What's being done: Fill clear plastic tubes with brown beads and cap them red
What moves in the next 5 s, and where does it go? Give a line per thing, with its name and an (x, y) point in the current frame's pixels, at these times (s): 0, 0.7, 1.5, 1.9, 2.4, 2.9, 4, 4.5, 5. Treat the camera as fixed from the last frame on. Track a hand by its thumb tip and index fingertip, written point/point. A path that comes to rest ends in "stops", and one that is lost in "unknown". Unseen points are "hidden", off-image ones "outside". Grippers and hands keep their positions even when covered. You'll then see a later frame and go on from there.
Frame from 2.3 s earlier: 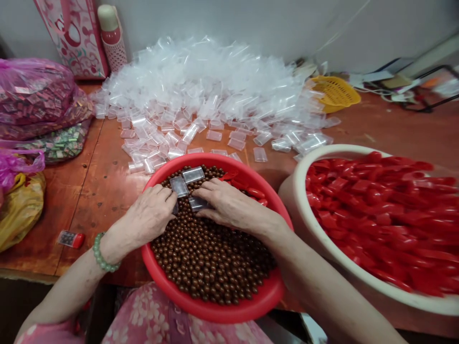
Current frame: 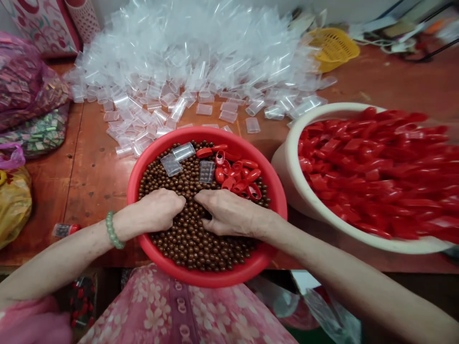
clear plastic tube: hidden hidden (195, 219) (188, 213) (187, 216) (183, 211) (173, 204) (167, 199) (153, 195)
red plastic cap: hidden hidden hidden hidden hidden hidden (224, 169) (218, 168) (197, 192)
left hand: (170, 210)/(174, 215) (175, 218)/(181, 212) (195, 225)/(202, 211) (191, 224)/(194, 206) (192, 227)/(196, 210) (188, 218)/(192, 209) (189, 215)/(179, 206) (184, 207)/(180, 200) (174, 195)/(166, 195)
right hand: (207, 216)/(201, 213) (213, 215)/(200, 203) (217, 218)/(211, 211) (222, 219)/(207, 193) (195, 210)/(189, 209) (199, 201)/(189, 208) (219, 173)/(213, 168) (214, 172)/(211, 166) (197, 197)/(205, 195)

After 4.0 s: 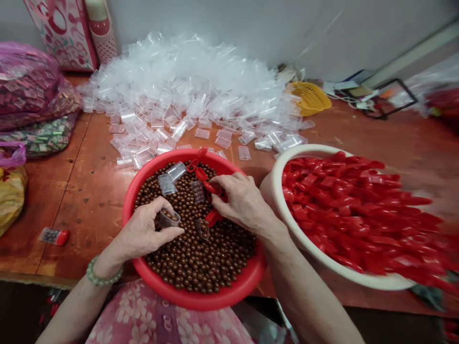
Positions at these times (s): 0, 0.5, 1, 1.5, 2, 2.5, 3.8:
clear plastic tube: (168, 219) (163, 214) (150, 208) (158, 217) (170, 218) (166, 216) (164, 214)
red plastic cap: (217, 190) (212, 189) (192, 210) (176, 212) (189, 205) (170, 208) (166, 206)
left hand: (182, 231)/(173, 222) (178, 223)/(174, 216) (170, 210)/(162, 210) (176, 221)/(165, 221) (181, 226)/(180, 221) stops
right hand: (212, 194)/(208, 188) (208, 192)/(206, 187) (191, 215)/(198, 214) (178, 220)/(179, 213) (188, 212)/(189, 200) (178, 215)/(167, 209) (169, 212)/(158, 207)

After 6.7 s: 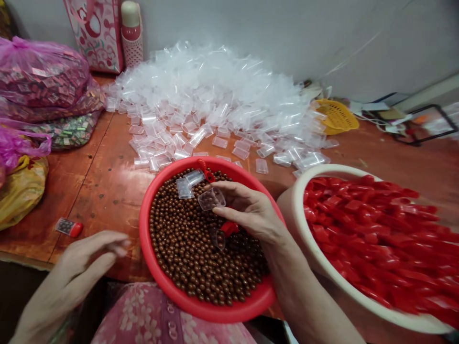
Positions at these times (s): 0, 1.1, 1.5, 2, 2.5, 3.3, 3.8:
clear plastic tube: (211, 200) (190, 198) (190, 201) (187, 197) (184, 202) (185, 202) (175, 201)
left hand: (131, 246)/(140, 236) (194, 211)/(196, 200) (195, 213)/(197, 203) (196, 209)/(189, 201) (196, 219)/(195, 195) (196, 218)/(195, 198) (198, 213)/(191, 211)
right hand: (210, 209)/(208, 188) (197, 212)/(190, 214) (205, 195)/(198, 193) (225, 191)/(218, 191) (227, 204)/(226, 204) (204, 209)/(207, 213) (201, 206)/(200, 204)

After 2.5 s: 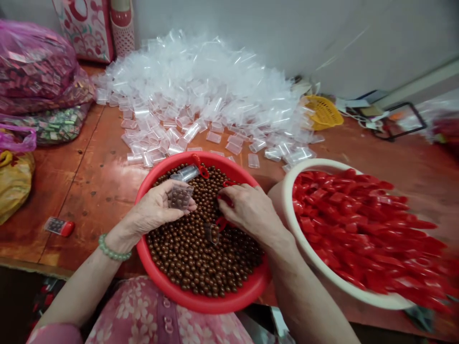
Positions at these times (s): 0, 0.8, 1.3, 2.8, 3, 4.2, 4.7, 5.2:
clear plastic tube: (179, 198) (180, 198) (169, 197) (169, 193) (169, 193) (169, 191) (173, 196) (175, 194)
red plastic cap: hidden (201, 202) (197, 197) (186, 192) (192, 192) (188, 178) stops
left hand: (191, 214)/(190, 190) (191, 213)/(190, 194) (193, 208)/(186, 207) (193, 197)/(185, 195) (185, 183)/(189, 196) (183, 201)/(190, 191) (187, 207)/(192, 194) (190, 205)/(194, 193)
right hand: (221, 198)/(220, 199) (199, 204)/(202, 208) (196, 201)/(195, 200) (192, 199)/(180, 188) (195, 200)/(183, 191) (189, 180)/(191, 173) (190, 182)/(191, 175) (188, 185)/(190, 177)

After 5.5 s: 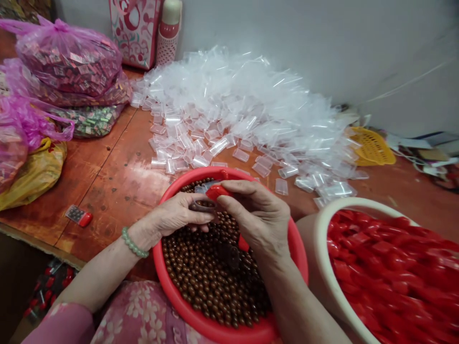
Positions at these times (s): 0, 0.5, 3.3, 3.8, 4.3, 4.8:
clear plastic tube: (230, 257) hidden (237, 236) (229, 242) (218, 233) (215, 226)
red plastic cap: (217, 193) (205, 199) hidden hidden hidden hidden
left hand: (219, 222)/(219, 214) (219, 223)/(213, 223) (141, 251)/(153, 239) (230, 254)/(236, 221) (226, 245)/(232, 219) (221, 243)/(225, 211)
right hand: (218, 198)/(222, 190) (208, 203)/(208, 199) (231, 242)/(229, 221) (239, 259)/(226, 228) (246, 241)/(241, 230) (239, 248)/(231, 243)

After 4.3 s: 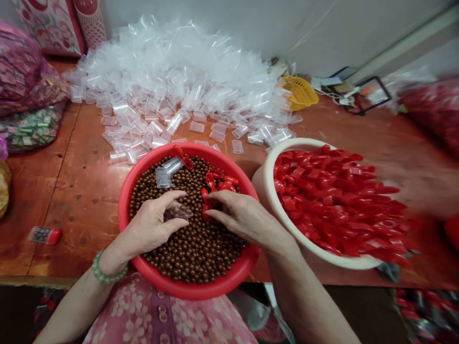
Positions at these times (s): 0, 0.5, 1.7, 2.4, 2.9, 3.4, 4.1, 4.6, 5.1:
clear plastic tube: (177, 211) (173, 205) (171, 206) (169, 204) (169, 199) (165, 200) (168, 200) (165, 201) (170, 201)
red plastic cap: hidden (197, 199) (201, 198) (189, 203) (195, 200) (182, 203) (182, 201) (187, 197) (192, 190)
left hand: (187, 219)/(189, 194) (181, 219)/(181, 189) (187, 228)/(182, 197) (186, 217)/(181, 199) (183, 208)/(180, 196) (181, 207)/(180, 202) (180, 205)/(181, 203) (178, 205)/(178, 199) (182, 211)/(186, 203)
right hand: (209, 209)/(204, 200) (206, 217)/(200, 214) (203, 195)/(217, 160) (190, 204)/(192, 199) (194, 206)/(201, 203) (184, 210)/(190, 207) (183, 207)/(183, 198) (190, 202)/(188, 192) (194, 193)/(195, 182)

